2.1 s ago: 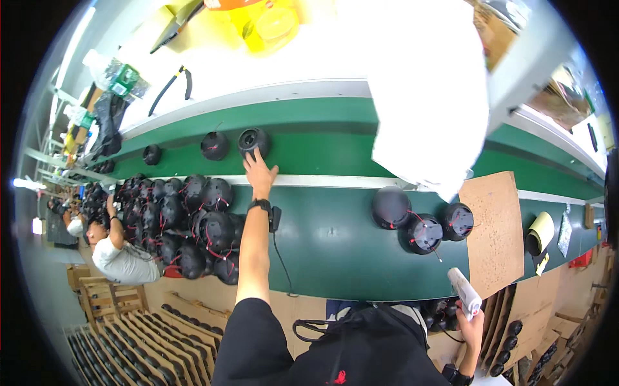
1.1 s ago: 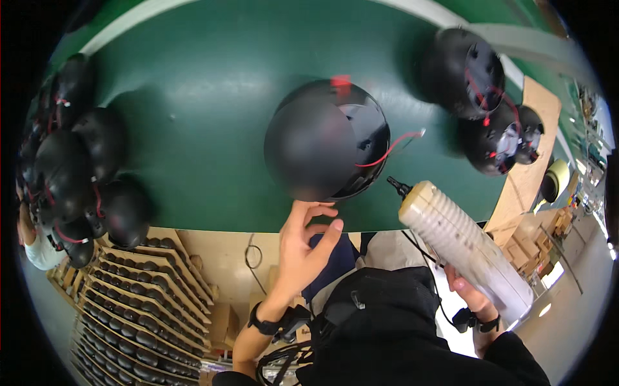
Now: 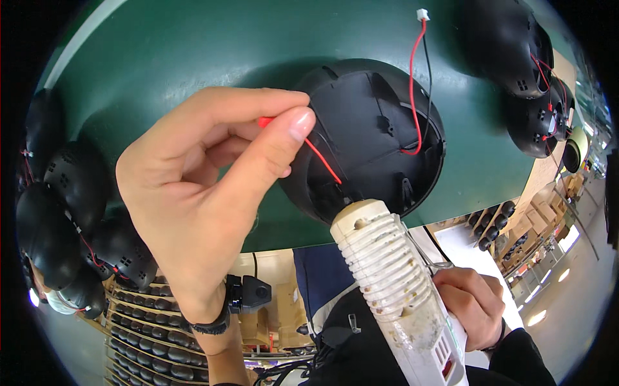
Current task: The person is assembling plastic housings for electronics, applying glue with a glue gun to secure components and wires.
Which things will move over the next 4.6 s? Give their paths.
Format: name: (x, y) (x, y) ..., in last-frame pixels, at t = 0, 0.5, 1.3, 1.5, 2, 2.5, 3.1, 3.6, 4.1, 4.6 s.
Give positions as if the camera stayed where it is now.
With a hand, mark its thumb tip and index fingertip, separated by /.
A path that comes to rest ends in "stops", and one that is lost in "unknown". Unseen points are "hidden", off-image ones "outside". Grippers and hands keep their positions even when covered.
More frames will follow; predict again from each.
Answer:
white glue gun: (401, 294) (424, 294) (441, 294) (427, 293) (435, 280) (456, 288) (487, 244) (518, 144) (509, 168) hidden
black round plastic housing with wires: (363, 143) (355, 136) (357, 161) (372, 145) (391, 158) (365, 145) (362, 148) (369, 129) (296, 321) (295, 309)
black round plastic housing with wires: (505, 46) (505, 46) (505, 46) (505, 46) (505, 46) (505, 46) (505, 46) (505, 46) (462, 23) (542, 150)
left hand: (294, 118)/(286, 99) (277, 160)/(259, 115) (288, 271)/(246, 179) (329, 132)/(301, 76) (379, 107)/(380, 89) (279, 133)/(295, 92) (356, 213)/(290, 97) (358, 179)/(278, 77) (330, 307)/(234, 319) (310, 306)/(285, 310)
right hand: (417, 314)/(432, 290) (437, 312)/(453, 291) (445, 308)/(461, 288) (442, 304)/(456, 287) (439, 297)/(455, 278) (453, 294)/(465, 283) (486, 272)/(502, 246) (514, 170)/(524, 161) (452, 52)/outside unknown

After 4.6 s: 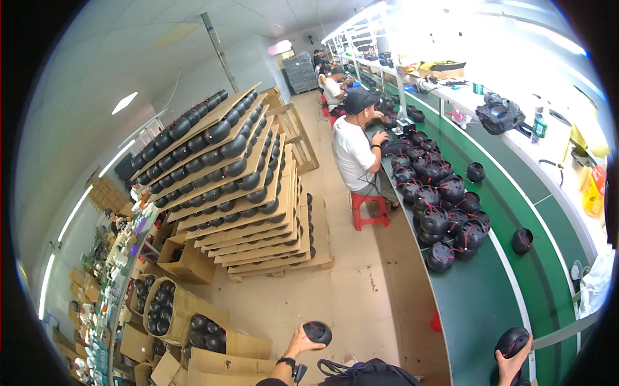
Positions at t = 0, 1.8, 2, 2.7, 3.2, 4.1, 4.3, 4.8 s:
black round plastic housing with wires: (316, 334) (237, 78) (228, 68) (227, 94) hidden hidden hidden hidden
black round plastic housing with wires: (513, 344) (263, 66) (247, 72) (240, 86) hidden hidden hidden hidden
black round plastic housing with wires: (508, 380) (508, 380) (508, 380) (508, 380) (508, 380) (508, 380) (508, 380) (481, 378)
left hand: (323, 346)/(308, 325) (251, 81)/(226, 69) (235, 68)/(215, 65) (232, 91)/(210, 91) (251, 100)/(236, 107) (444, 354)/(459, 356) (475, 378)/(508, 364) (465, 384)/(495, 371)
right hand: (507, 348)/(531, 334) (260, 73)/(261, 54) (240, 81)/(236, 66) (232, 89)/(232, 79) (283, 125)/(274, 128) (378, 357)/(380, 374) outside outside

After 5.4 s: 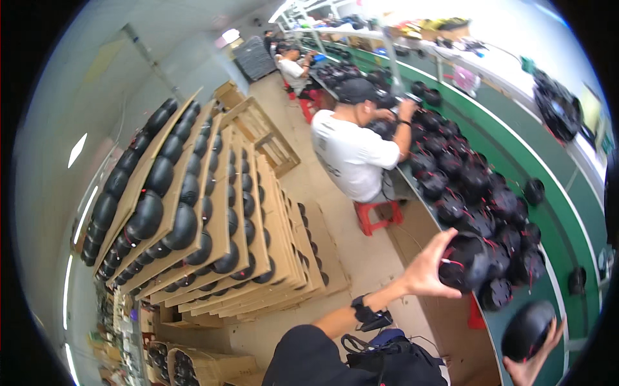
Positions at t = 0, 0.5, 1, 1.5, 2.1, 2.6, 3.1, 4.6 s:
black round plastic housing with wires: (464, 262) (230, 190) (124, 149) (131, 155) (139, 138) stops
black round plastic housing with wires: (529, 331) (266, 35) (147, 118) (143, 132) (151, 120) (151, 120) (151, 120) (147, 128)
left hand: (456, 296)/(454, 229) (198, 56)/(171, 57) (130, 133)/(119, 153) (137, 146)/(112, 158) (131, 119)/(118, 120) (308, 258)/(311, 248) (291, 332)/(293, 329) (324, 350)/(324, 351)
right hand: (506, 354)/(561, 317) (261, 53)/(269, 9) (149, 131)/(137, 110) (148, 140)/(137, 116) (163, 128)/(162, 128) (310, 209)/(315, 212) (195, 119)/(195, 102) (150, 132)/(156, 120)

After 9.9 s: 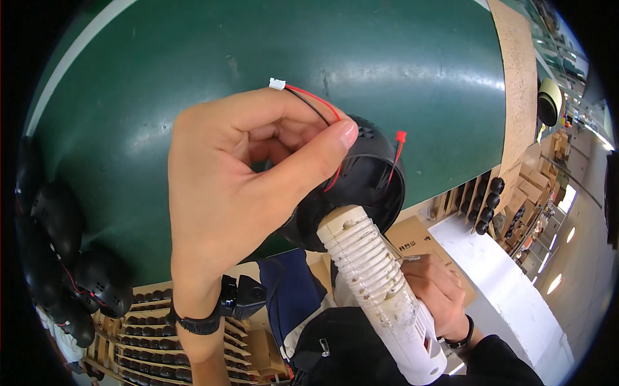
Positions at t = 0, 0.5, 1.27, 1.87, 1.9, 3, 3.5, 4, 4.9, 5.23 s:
white glue gun: (382, 291) (394, 290) (413, 303) (402, 299) (401, 300) (406, 305) (501, 241) (470, 231) (460, 270) (397, 301)
black round plastic housing with wires: (346, 183) (356, 176) (341, 208) (357, 215) (356, 216) (353, 200) (409, 108) (450, 62) stops
black round plastic housing with wires: hidden hidden hidden hidden hidden hidden hidden hidden (258, 174) (252, 160)
left hand: (341, 132)/(330, 137) (334, 146)/(327, 142) (231, 251)/(211, 206) (393, 193)/(410, 178) (395, 193)/(412, 178) (255, 204)/(308, 147) (391, 175)/(350, 83) unknown
right hand: (392, 303)/(399, 281) (401, 303)/(408, 283) (413, 314)/(418, 295) (405, 315)/(416, 295) (405, 315)/(416, 295) (415, 317)/(419, 302) (472, 282)/(465, 250) (445, 291)/(442, 263) (436, 314)/(430, 287) (410, 323)/(400, 299)

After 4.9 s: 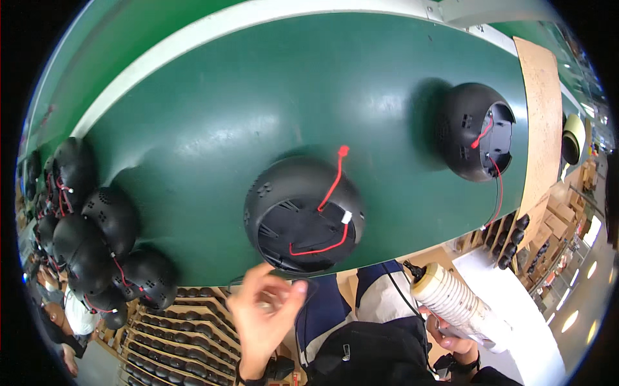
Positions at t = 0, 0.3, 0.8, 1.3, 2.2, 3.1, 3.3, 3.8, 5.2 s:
white glue gun: (459, 307) (403, 326) (362, 321) (374, 322) (377, 325) (360, 313) (373, 307) (385, 327) (525, 125)
black round plastic housing with wires: (304, 215) (303, 214) (304, 212) (284, 220) (301, 236) (301, 239) (302, 238) (293, 239) (316, 182)
left hand: (300, 286)/(280, 267) (290, 240)/(289, 231) (285, 228)/(281, 220) (265, 251)/(260, 235) (246, 270)/(227, 209) (289, 213)/(289, 201) (270, 238)/(270, 220) (265, 241)/(269, 200) (350, 215)/(264, 169)
right hand: (437, 341)/(435, 318) (408, 344)/(404, 324) (379, 344)/(381, 323) (377, 343)/(391, 327) (388, 339)/(394, 321) (379, 330)/(387, 310) (384, 325)/(393, 308) (389, 335)/(398, 319) (472, 139)/(507, 80)

